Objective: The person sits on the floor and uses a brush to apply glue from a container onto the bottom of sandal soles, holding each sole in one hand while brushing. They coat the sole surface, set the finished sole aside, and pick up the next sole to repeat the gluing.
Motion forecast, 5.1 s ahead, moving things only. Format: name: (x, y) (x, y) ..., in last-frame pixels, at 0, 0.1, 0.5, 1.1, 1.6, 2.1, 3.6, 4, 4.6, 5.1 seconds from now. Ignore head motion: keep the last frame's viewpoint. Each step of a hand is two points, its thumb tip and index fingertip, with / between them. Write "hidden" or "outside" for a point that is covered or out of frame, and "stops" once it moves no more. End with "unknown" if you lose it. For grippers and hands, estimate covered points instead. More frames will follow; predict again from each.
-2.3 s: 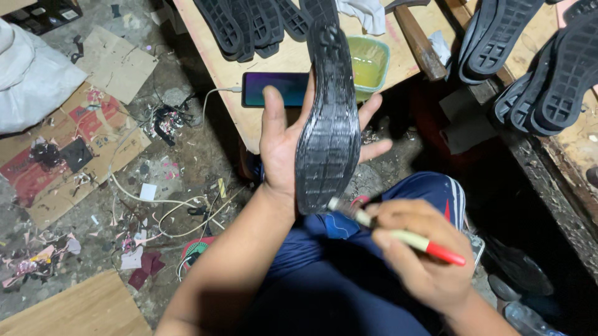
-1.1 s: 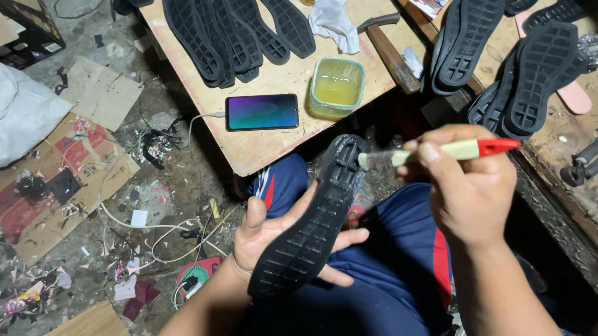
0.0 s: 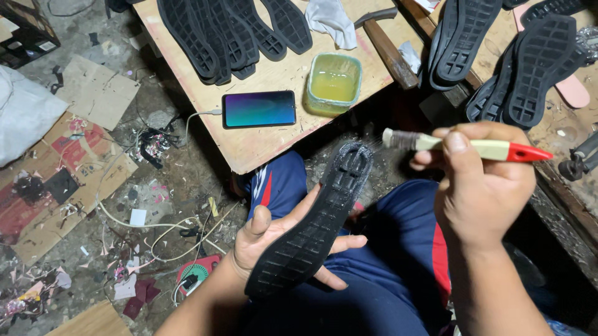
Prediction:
red-tipped glue brush: (465, 147) (449, 151) (429, 198) (403, 243) (378, 263) (414, 204) (363, 75) (355, 60) (385, 100) (383, 189)
black rubber sandal sole: (315, 224) (315, 225) (309, 212) (306, 169) (306, 146) (294, 141) (268, 153) (260, 161) (274, 155) (282, 155)
left hand: (257, 209)/(334, 182) (258, 211)/(336, 183) (246, 188)/(329, 168) (238, 141)/(320, 121) (241, 115)/(311, 93) (228, 114)/(295, 86) (199, 144)/(265, 106) (186, 151)/(265, 111) (203, 147)/(278, 109) (214, 147)/(279, 104)
right hand: (452, 142)/(456, 140) (441, 144)/(446, 139) (413, 201)/(423, 192) (390, 247)/(390, 237) (368, 273)/(365, 260) (404, 215)/(404, 196) (353, 84)/(358, 71) (346, 69)/(350, 56) (386, 87)/(379, 89) (358, 193)/(367, 177)

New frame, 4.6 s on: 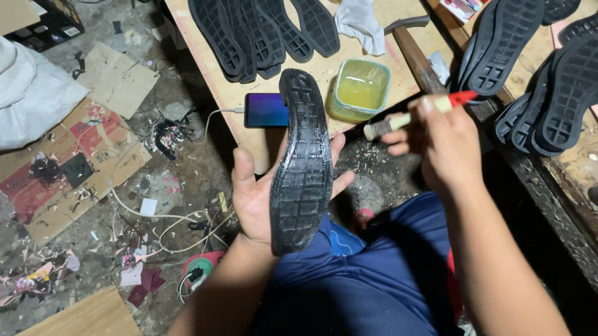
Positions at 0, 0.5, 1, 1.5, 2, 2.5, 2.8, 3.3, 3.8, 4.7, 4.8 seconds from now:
red-tipped glue brush: (419, 114) (416, 208) (402, 234) (407, 236) (410, 276) (403, 290) (399, 274) (399, 280) (383, 275) (437, 213) (425, 208)
black rubber sandal sole: (303, 163) (312, 164) (308, 160) (320, 152) (321, 142) (322, 140) (332, 141) (338, 145) (343, 141) (348, 218) (348, 219)
left hand: (233, 151)/(309, 115) (245, 151)/(312, 112) (237, 146)/(305, 104) (248, 134)/(315, 94) (249, 129)/(306, 86) (253, 127)/(309, 90) (268, 125)/(323, 88) (272, 125)/(330, 85) (273, 133)/(333, 92) (295, 186)/(358, 146) (298, 189)/(364, 149)
right hand: (421, 101)/(413, 102) (388, 209)/(400, 194) (373, 230)/(384, 221) (375, 232)/(384, 221) (375, 263)/(388, 252) (367, 276)/(383, 262) (370, 268)/(380, 251) (370, 280)/(375, 266) (361, 270)/(366, 258) (403, 198)/(414, 177) (394, 187)/(403, 167)

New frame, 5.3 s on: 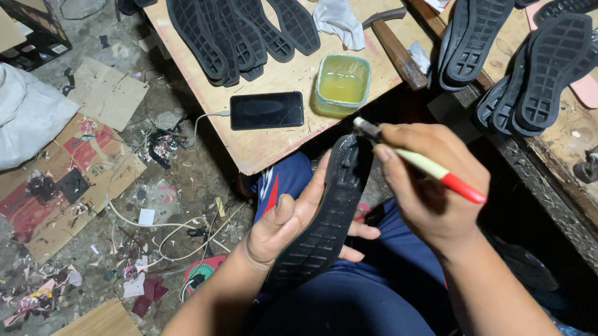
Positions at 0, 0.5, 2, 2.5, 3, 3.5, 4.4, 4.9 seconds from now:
red-tipped glue brush: (420, 161) (433, 159) (390, 82) (357, 69) (398, 102) (394, 182) (417, 149) (401, 172)
black rubber sandal sole: (327, 215) (324, 216) (298, 211) (278, 200) (289, 200) (301, 210) (307, 213) (306, 204)
left hand: (279, 197)/(340, 149) (279, 207)/(337, 149) (249, 187)/(308, 146) (228, 174)/(285, 140) (245, 180)/(291, 139) (274, 196)/(302, 142) (277, 198)/(312, 150) (267, 180)/(314, 141)
right hand: (384, 151)/(393, 136) (397, 155)/(406, 144) (375, 91)/(382, 79) (348, 78)/(355, 71) (384, 103)/(385, 102) (375, 180)/(383, 173) (393, 147)/(402, 144) (381, 171)/(388, 164)

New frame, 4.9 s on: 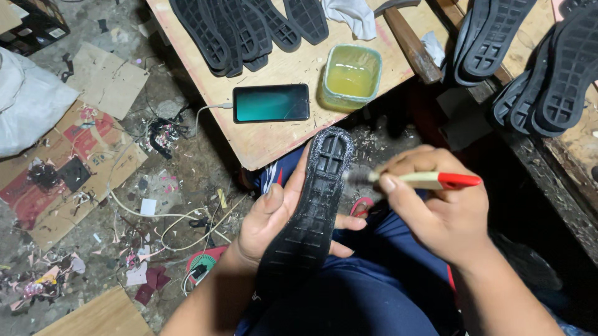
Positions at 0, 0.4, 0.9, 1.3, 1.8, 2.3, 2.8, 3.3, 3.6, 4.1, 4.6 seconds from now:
red-tipped glue brush: (414, 179) (400, 176) (370, 218) (447, 184) (409, 51) (401, 56) stops
black rubber sandal sole: (310, 210) (319, 206) (313, 189) (299, 168) (301, 185) (326, 169) (459, 211) outside outside outside outside
left hand: (269, 186)/(320, 142) (274, 171)/(328, 138) (266, 137)/(321, 108) (238, 119)/(291, 88) (240, 148)/(288, 118) (264, 138)/(314, 105) (400, 188)/(409, 119) (560, 268)/(554, 209) (491, 215)/(484, 200) (382, 176)/(394, 185) (395, 183)/(389, 184)
right hand: (392, 177)/(401, 170) (380, 179)/(385, 164) (351, 229)/(351, 216) (432, 175)/(430, 171) (418, 38)/(412, 47) (424, 62)/(406, 71) (463, 222)/(384, 207) outside/(512, 251) outside outside outside

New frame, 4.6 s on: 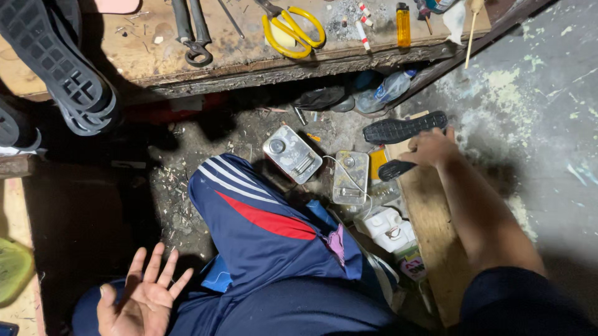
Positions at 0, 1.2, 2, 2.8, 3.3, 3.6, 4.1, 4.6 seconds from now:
black rubber sandal sole: (409, 162) (414, 152) (412, 152) (416, 151) (403, 157) stops
left hand: (105, 285)/(148, 247) (109, 289)/(146, 254) (118, 279)/(152, 250) (121, 276)/(154, 248) (100, 306)/(131, 265) outside/(18, 334) outside outside
right hand: (401, 159)/(412, 147) (375, 166)/(371, 166) (383, 161)/(378, 161) (386, 155)/(381, 155) (294, 165)/(294, 159) (167, 235)/(156, 228) outside outside

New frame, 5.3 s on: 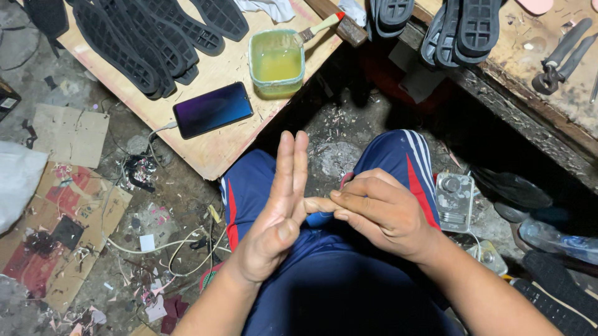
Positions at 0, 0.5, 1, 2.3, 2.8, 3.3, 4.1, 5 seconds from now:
red-tipped glue brush: (319, 27) (319, 27) (319, 27) (319, 27) (319, 27) (319, 27) (319, 27) (282, 32)
black rubber sandal sole: (395, 9) (395, 9) (395, 9) outside (336, 102) (233, 174) (230, 228) (241, 215)
left hand: (287, 225)/(287, 133) (351, 279)/(360, 181) (349, 245)/(355, 191) (243, 266)/(229, 251) (203, 254)/(185, 238) (214, 192)/(231, 147) (182, 213)/(234, 188) (220, 215)/(245, 183)
right hand: (336, 217)/(334, 195) (386, 171)/(386, 171) (372, 120)/(374, 107) outside (350, 122)/(340, 108) (263, 281)/(254, 214) (329, 45)/(319, 57) (277, 46)/(279, 37)

